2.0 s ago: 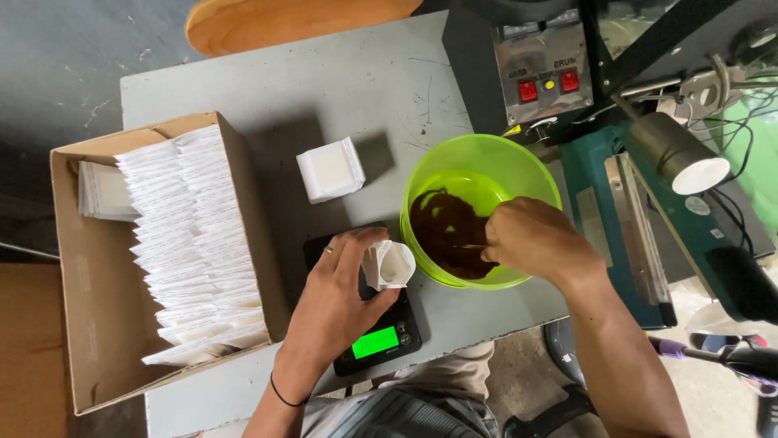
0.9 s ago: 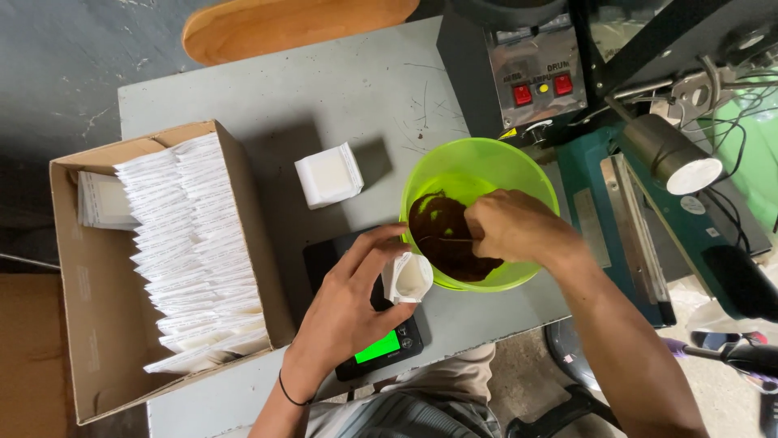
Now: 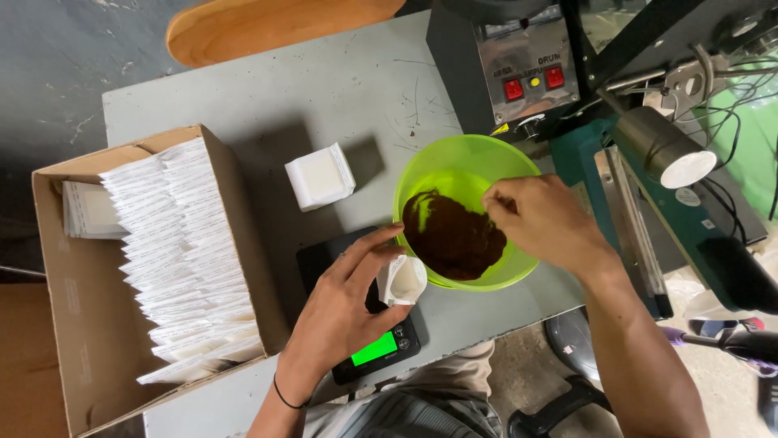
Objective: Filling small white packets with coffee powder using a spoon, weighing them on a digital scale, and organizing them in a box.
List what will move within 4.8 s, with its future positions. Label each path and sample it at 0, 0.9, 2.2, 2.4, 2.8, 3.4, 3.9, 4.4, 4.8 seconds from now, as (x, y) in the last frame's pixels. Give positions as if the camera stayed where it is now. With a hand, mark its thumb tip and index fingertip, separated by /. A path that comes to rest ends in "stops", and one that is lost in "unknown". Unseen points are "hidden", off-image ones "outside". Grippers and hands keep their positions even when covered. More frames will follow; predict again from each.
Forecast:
small gold spoon: (484, 215) (477, 184) (452, 220) (454, 213) (477, 185) (416, 232) (431, 231) (447, 212) (432, 223)
white filter packet: (401, 280) (394, 233) (388, 237) (389, 235) (393, 231) (396, 235) (380, 260) (353, 255) (361, 279)
left hand: (409, 299)/(404, 256) (416, 250)/(388, 212) (408, 256)/(385, 215) (409, 255)/(383, 216) (418, 249)/(384, 211) (419, 252)/(388, 216) (406, 271)/(376, 234) (375, 269)/(343, 240) (366, 300)/(349, 263)
right hand: (490, 203)/(483, 216) (509, 156)/(495, 166) (466, 211)/(453, 215) (466, 197)/(456, 198) (510, 159)/(494, 163) (440, 227)/(418, 230) (486, 233)/(468, 219) (472, 196)/(460, 198) (451, 209)/(443, 211)

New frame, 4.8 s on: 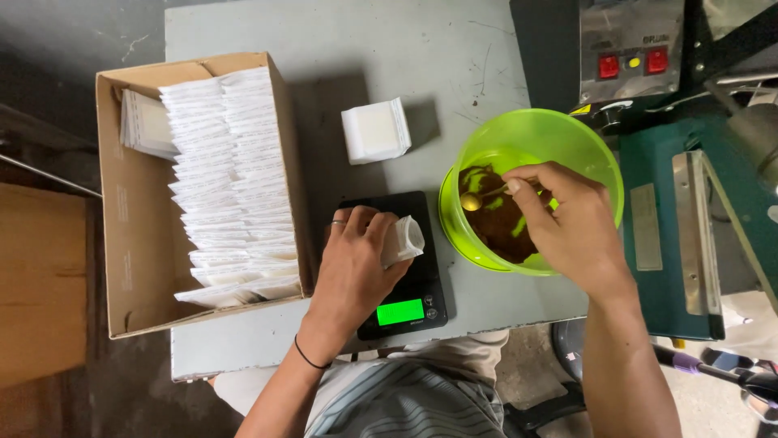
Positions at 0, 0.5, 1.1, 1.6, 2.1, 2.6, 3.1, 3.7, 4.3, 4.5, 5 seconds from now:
small gold spoon: (492, 193) (480, 200) (483, 199) (519, 169) (492, 191) (544, 168) (534, 181) (492, 189) (498, 195) (493, 196) (491, 198)
white filter packet: (401, 241) (398, 240) (397, 240) (402, 236) (409, 225) (428, 210) (455, 212) (408, 218) (399, 234) (393, 237) (393, 237)
left hand: (403, 262)/(392, 223) (411, 254)/(386, 209) (401, 262)/(381, 209) (395, 267)/(387, 208) (405, 248)/(405, 209) (444, 228)/(430, 192) (466, 240)/(453, 185) (415, 239)/(408, 191) (393, 260)/(388, 209) (396, 255)/(381, 206) (382, 248)/(366, 210)
right hand: (517, 182)/(507, 182) (501, 193)/(491, 186) (503, 189)/(496, 185) (548, 159)/(535, 159) (511, 184)/(494, 186) (590, 150)/(571, 148) (585, 161)/(562, 164) (547, 185)/(535, 174) (530, 185)/(516, 182) (530, 185)/(515, 182) (521, 185)/(512, 183)

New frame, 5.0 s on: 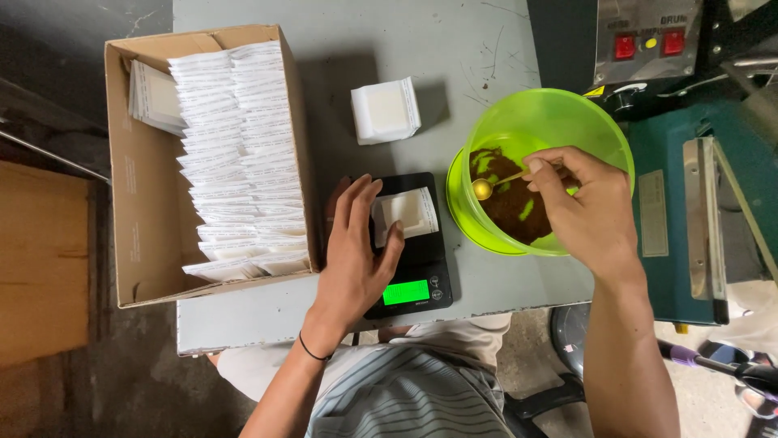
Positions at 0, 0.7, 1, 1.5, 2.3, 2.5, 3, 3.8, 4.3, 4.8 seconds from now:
small gold spoon: (507, 179) (513, 175) (524, 165) (534, 172) (521, 179) (555, 166) (515, 172) (499, 182) (498, 182) (497, 215)
white filter packet: (405, 215) (413, 215) (413, 209) (444, 194) (453, 192) (444, 194) (416, 205) (402, 213) (402, 213) (408, 213)
left hand: (396, 225)/(381, 187) (398, 244)/(403, 183) (397, 237)/(406, 190) (446, 215)/(435, 172) (453, 214)/(439, 172) (445, 215)/(433, 173) (408, 227)/(405, 186) (382, 221)/(361, 184) (409, 239)/(378, 181) (402, 239)/(393, 181)
right hand: (538, 166)/(528, 164) (546, 162)/(532, 162) (567, 154)/(551, 150) (590, 180)/(579, 172) (563, 170)/(547, 165) (620, 154)/(601, 150) (538, 169)/(526, 169) (524, 176)/(511, 175) (524, 175)/(514, 174) (511, 206)/(503, 226)

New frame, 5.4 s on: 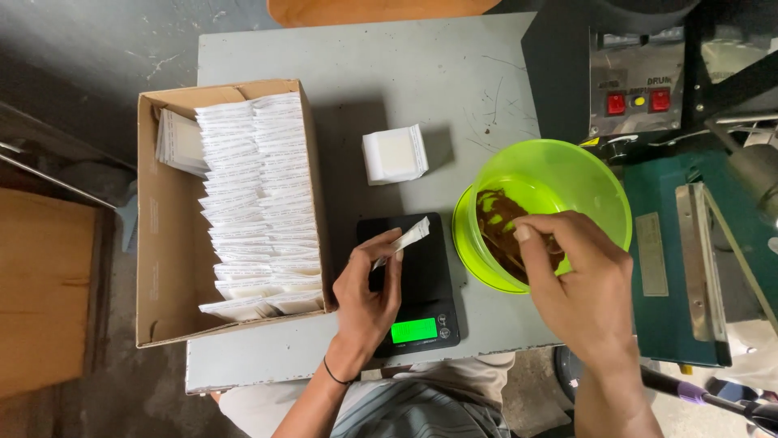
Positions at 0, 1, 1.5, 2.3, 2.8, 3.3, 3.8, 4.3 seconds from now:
white filter packet: (407, 238) (337, 291) (157, 223) (183, 178) (180, 173) (163, 182) (173, 190) (183, 198)
left hand: (396, 255)/(394, 253) (353, 289)/(351, 282) (158, 223)/(112, 245) (170, 192)/(163, 188) (166, 191)/(164, 180) (148, 194)/(120, 171) (179, 167)/(171, 158) (359, 174)/(364, 159)
right hand: (527, 235)/(524, 223) (352, 283)/(355, 285) (145, 195)/(143, 200) (189, 160)/(178, 168) (190, 167)/(176, 175) (206, 186)/(214, 193) (214, 144)/(231, 167) (408, 185)/(397, 165)

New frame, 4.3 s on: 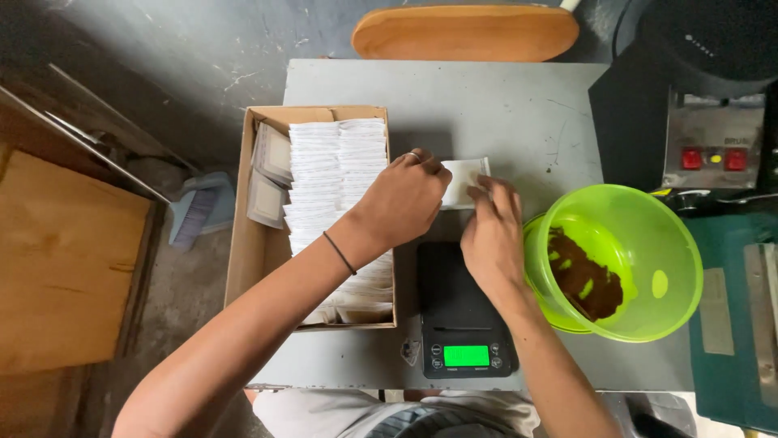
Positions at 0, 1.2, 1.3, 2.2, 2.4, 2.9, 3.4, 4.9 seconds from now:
white filter packet: (463, 181) (468, 181) (463, 177) (460, 178) (461, 179) (464, 211) (477, 244) (468, 272)
left hand: (432, 197)/(438, 183) (451, 207)/(446, 187) (445, 200)/(446, 185) (421, 184)/(439, 177) (426, 180)/(443, 171) (439, 193)/(445, 185) (509, 288)/(491, 277) (494, 284)/(490, 288)
right hand: (479, 212)/(470, 193) (473, 216)/(476, 188) (472, 209)/(473, 191) (466, 209)/(473, 190) (463, 211)/(473, 190) (497, 226)/(494, 235) (496, 272)/(503, 272) (493, 303)/(497, 274)

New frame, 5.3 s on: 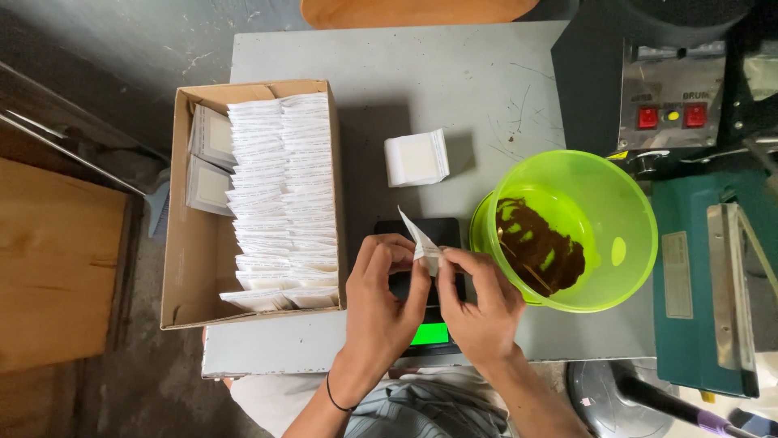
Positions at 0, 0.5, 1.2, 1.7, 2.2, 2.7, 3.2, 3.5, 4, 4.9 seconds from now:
small gold spoon: (523, 266) (523, 266) (523, 266) (523, 266) (523, 266) (539, 249) (551, 230) (592, 210) (585, 221) (596, 228)
white filter packet: (421, 241) (421, 234) (439, 270) (455, 273) (468, 264) (497, 266) (488, 263) (481, 260) (493, 246) (504, 232)
left hand: (419, 261)/(412, 267) (429, 265)/(416, 266) (445, 280)/(443, 243) (464, 292)/(464, 243) (483, 291)/(472, 237) (508, 287)/(502, 241) (503, 286)/(494, 241) (498, 288)/(485, 238) (514, 279)/(493, 222) (526, 256)/(497, 213)
right hand: (447, 256)/(450, 253) (449, 260)/(433, 256) (439, 291)/(443, 284) (450, 301)/(457, 290) (570, 237)/(571, 227) (537, 276)/(568, 285) (558, 249)/(557, 254) (584, 205)/(578, 202) (579, 209)/(568, 223) (599, 250)/(569, 246)

